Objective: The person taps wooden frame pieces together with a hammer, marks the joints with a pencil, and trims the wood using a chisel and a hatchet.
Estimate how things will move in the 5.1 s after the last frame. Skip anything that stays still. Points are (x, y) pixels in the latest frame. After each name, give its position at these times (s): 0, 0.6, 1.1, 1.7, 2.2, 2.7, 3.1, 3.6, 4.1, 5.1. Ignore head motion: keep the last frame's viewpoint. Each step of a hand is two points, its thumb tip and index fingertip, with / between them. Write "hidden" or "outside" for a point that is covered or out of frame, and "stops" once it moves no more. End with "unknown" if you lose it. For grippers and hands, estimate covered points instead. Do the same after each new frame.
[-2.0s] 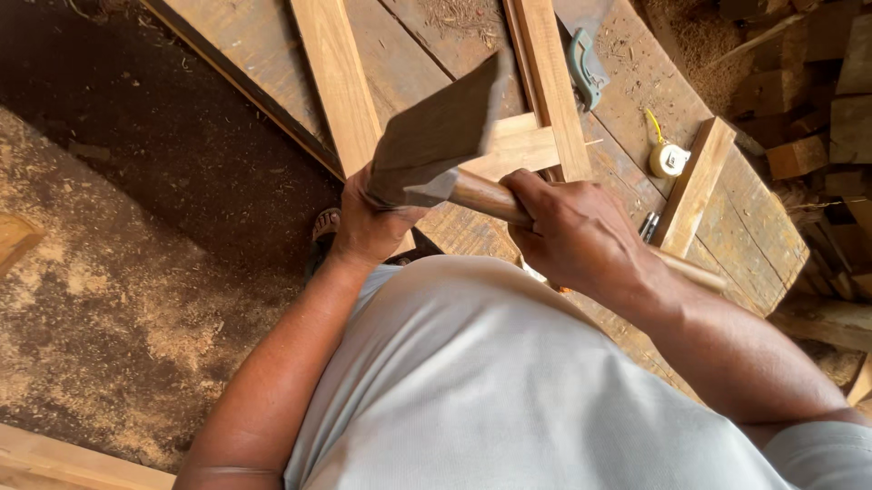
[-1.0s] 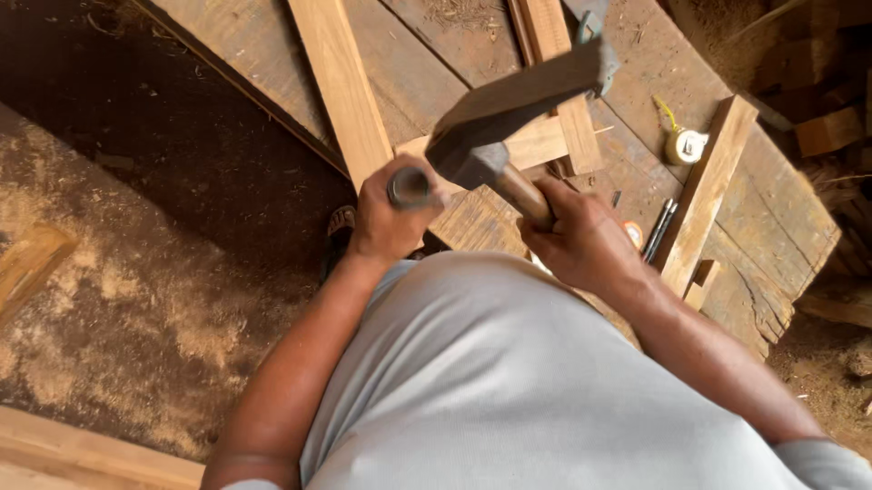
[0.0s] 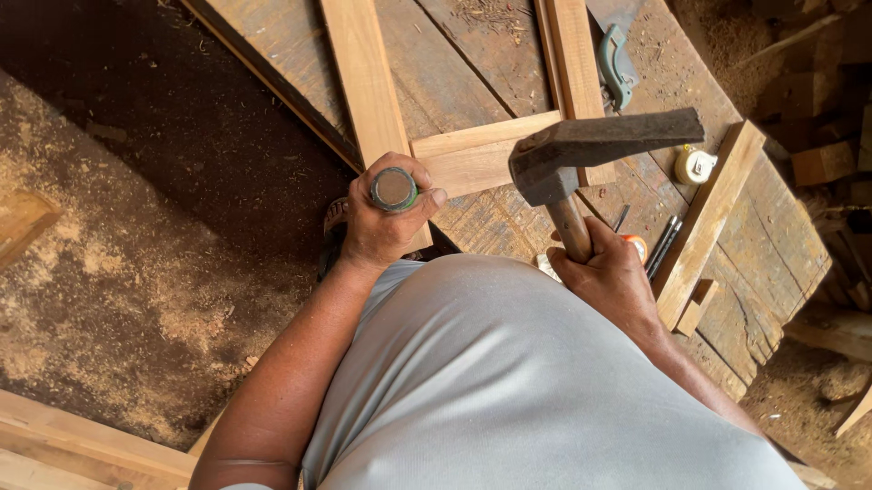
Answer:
adze-like hatchet with wooden handle: (561, 199) (463, 200) (518, 198) (524, 200) (478, 192) (557, 201) (607, 193) (598, 201) (512, 215) (475, 186)
green-handled chisel: (394, 191) (387, 181) (381, 172) (393, 179) (405, 183) (417, 187) (385, 164) (402, 176) (411, 189) hidden
left hand: (442, 193)/(422, 188) (439, 193)/(426, 170) (435, 183)/(412, 170) (445, 189)/(425, 178) (457, 196)/(446, 165) (455, 198)/(442, 185) (441, 173)/(418, 161) (453, 186)/(433, 173) (464, 197)/(455, 172) (451, 193)/(446, 159)
right hand: (554, 254)/(569, 245) (522, 224)/(526, 222) (538, 237)/(542, 218) (542, 232)/(545, 209) (537, 219)/(538, 217) (563, 235)/(572, 217) (581, 237)/(594, 228) (574, 240)/(585, 230) (549, 225)/(558, 224) (531, 217)/(528, 206)

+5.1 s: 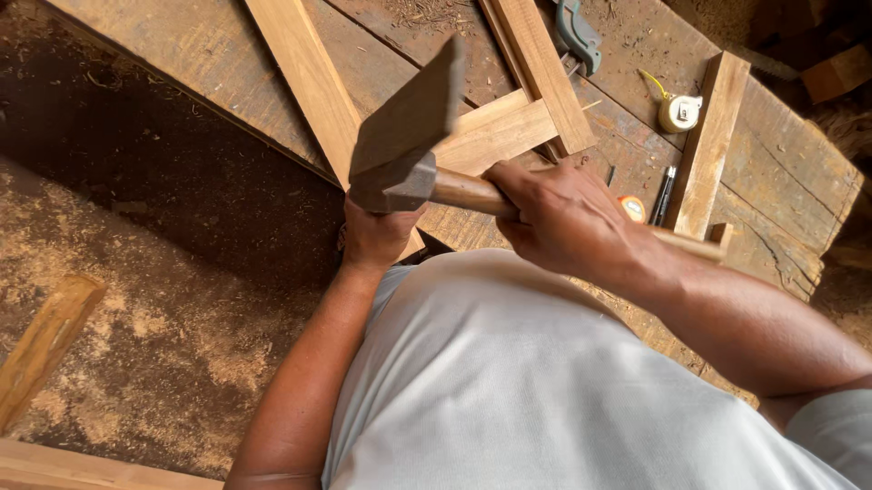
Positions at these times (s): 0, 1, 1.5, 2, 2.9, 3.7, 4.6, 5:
adze-like hatchet with wooden handle: (441, 185) (471, 162) (491, 165) (496, 174) (557, 174) (453, 186) (526, 179) (523, 181)
green-handled chisel: hidden (366, 183) (372, 195) (374, 176) (385, 191) hidden (368, 187) (373, 197)
left hand: (427, 195)/(417, 162) (418, 183)/(409, 161) (423, 183)/(418, 164) (419, 183)/(401, 172) (432, 188)/(413, 181) (433, 187)/(419, 164) (414, 170)/(396, 169) (420, 178)/(400, 176)
right hand: (503, 207)/(499, 196) (503, 206)/(500, 180) (498, 197)/(500, 179) (527, 222)/(535, 208) (559, 223)/(574, 224) (521, 205)/(521, 206) (534, 232)/(548, 224) (532, 234)/(541, 225)

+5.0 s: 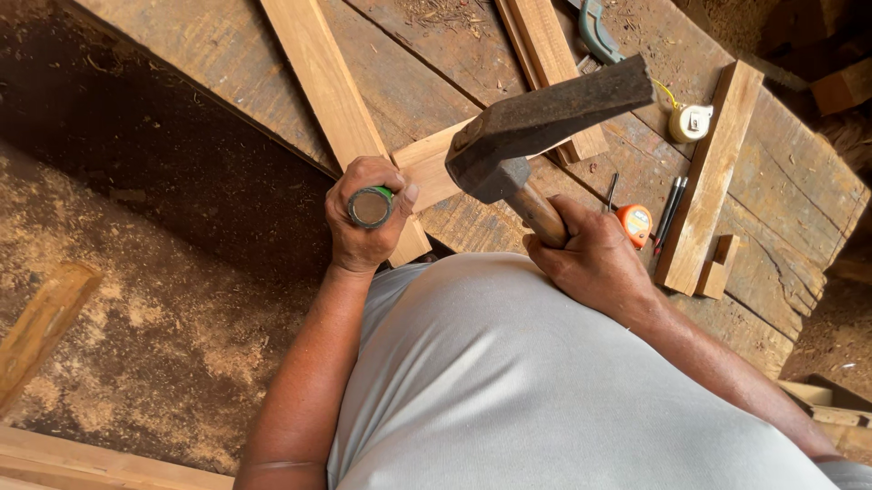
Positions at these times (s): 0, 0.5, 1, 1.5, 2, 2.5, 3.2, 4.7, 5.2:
adze-like hatchet with wooden handle: (519, 191) (510, 189) (521, 186) (547, 183) (552, 185) (548, 188) (532, 161) (486, 176) (513, 196)
green-handled chisel: (371, 207) (320, 193) (365, 217) (322, 205) (357, 189) (393, 164) (382, 163) (391, 159) (398, 195)
left hand: (417, 188)/(397, 186) (368, 175)/(346, 173) (413, 208)/(395, 202) (365, 188)/(344, 184) (401, 176)/(384, 173) (429, 162)/(414, 153) (421, 162)/(408, 161) (434, 169)/(424, 162) (443, 189)/(433, 169)
right hand: (529, 243)/(538, 234) (525, 243)/(532, 235) (530, 240)/(533, 223) (551, 247)/(558, 227) (551, 247)/(560, 228) (529, 220)/(547, 211) (534, 211)/(550, 199) (508, 220)/(520, 211) (514, 201)/(521, 192)

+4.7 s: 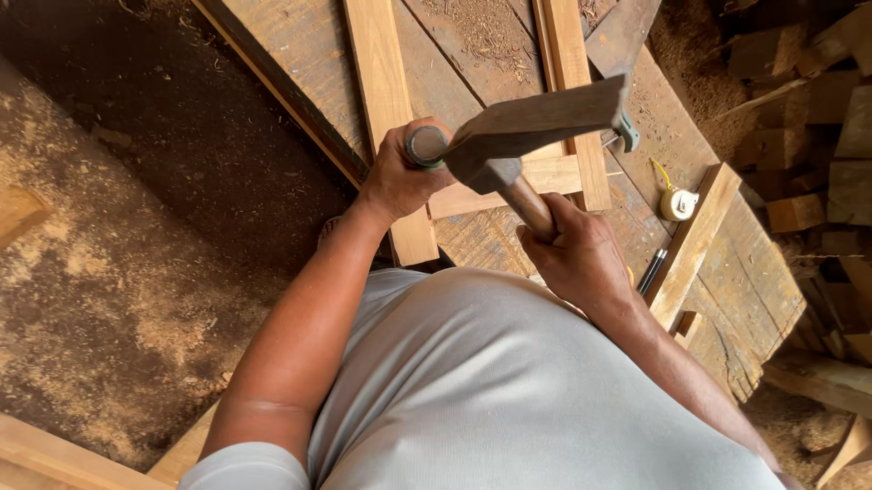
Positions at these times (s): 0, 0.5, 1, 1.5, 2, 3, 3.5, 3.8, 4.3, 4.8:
adze-like hatchet with wooden handle: (511, 184) (536, 205) (559, 177) (551, 188) (497, 184) (564, 185) (555, 192) (548, 192) (510, 203) (514, 197)
green-handled chisel: (426, 147) (429, 181) (375, 142) (392, 153) (397, 163) (407, 181) (409, 191) (406, 192) (410, 197) (424, 196)
left hand: (466, 166)/(456, 158) (474, 185)/(468, 164) (416, 153)/(402, 139) (438, 162)/(422, 153) (480, 168)/(474, 147) (453, 190)/(439, 185) (456, 198)/(440, 194) (453, 199)/(438, 195) (457, 208)/(450, 183) (474, 201)/(470, 178)
right hand: (524, 228)/(535, 222) (535, 211)/(544, 203) (544, 231)/(554, 223) (538, 235)/(547, 226) (527, 216)/(528, 195) (541, 231)/(553, 220) (535, 232)/(547, 224) (532, 233)/(543, 225) (544, 218)/(538, 193) (552, 222)/(547, 201)

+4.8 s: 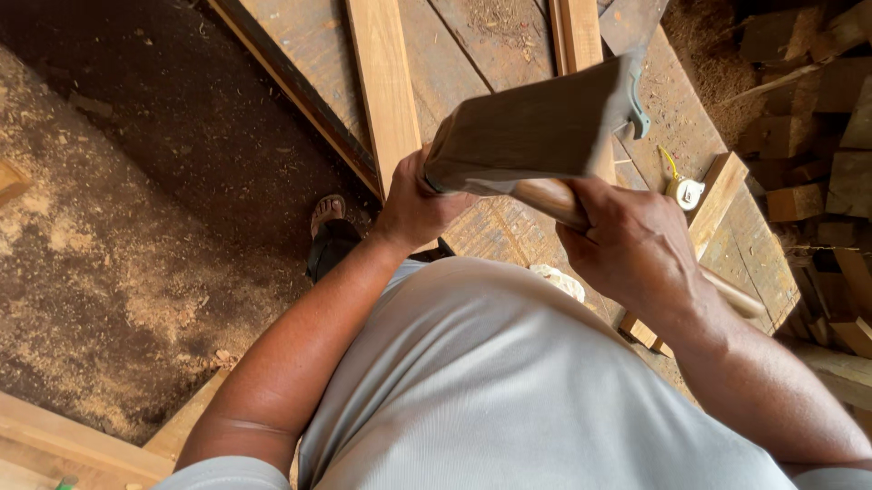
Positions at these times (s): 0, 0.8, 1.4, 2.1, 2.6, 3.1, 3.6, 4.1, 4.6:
adze-like hatchet with wooden handle: (526, 185) (548, 188) (519, 197) (544, 167) (545, 189) (540, 203) (540, 193) (553, 194) (519, 181)
green-handled chisel: (431, 180) (390, 177) (430, 185) (400, 156) (430, 173) (433, 169) (409, 177) (427, 173) (429, 164)
left hand: (482, 187)/(479, 162) (443, 185)/(422, 177) (485, 196)/(477, 153) (445, 174)/(427, 165) (467, 187)/(451, 179) (486, 186)/(477, 168) (457, 191)/(438, 182) (469, 188)/(452, 183) (477, 180)/(473, 156)
right hand: (565, 213)/(561, 191) (545, 229)/(561, 225) (561, 223)/(560, 205) (552, 219)/(569, 218) (544, 224)/(556, 213) (549, 220)/(556, 226) (550, 240)/(563, 232) (551, 234)/(563, 224) (550, 218)/(552, 203)

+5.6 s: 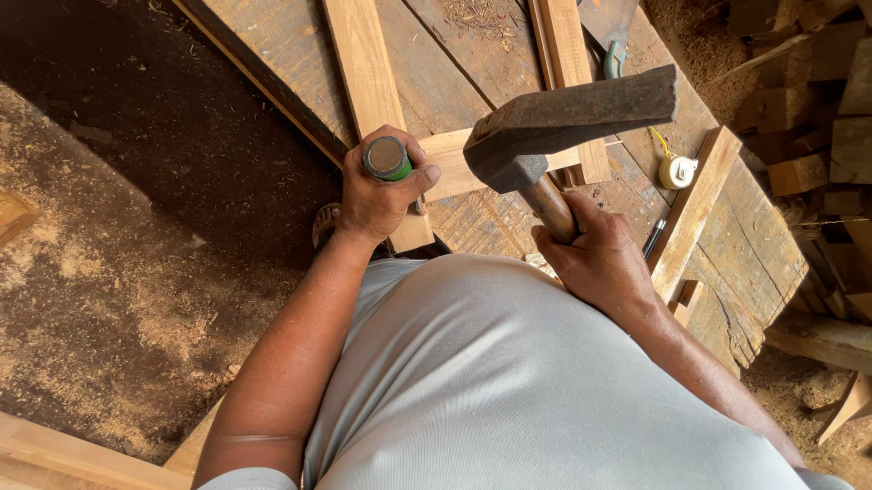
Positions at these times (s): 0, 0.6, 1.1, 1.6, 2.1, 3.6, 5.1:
adze-like hatchet with wooden handle: (533, 182) (481, 188) (484, 166) (463, 174) hidden (511, 245) (511, 245)
green-handled chisel: (388, 159) (392, 150) (396, 142) (379, 160) (364, 176) hidden (95, 409)
black pencil: (653, 237) (653, 237) (653, 237) (653, 237) hidden (609, 181) (385, 166)
left hand: (437, 170)/(416, 163) (458, 173)/(446, 148) (443, 152)/(429, 140) (449, 173)/(436, 153) (404, 195)/(392, 189) (243, 299)/(224, 295) (123, 417)/(108, 413)
right hand: (540, 233)/(552, 227) (529, 212)/(526, 197) (522, 209)/(522, 194) (518, 208)/(515, 196) unknown

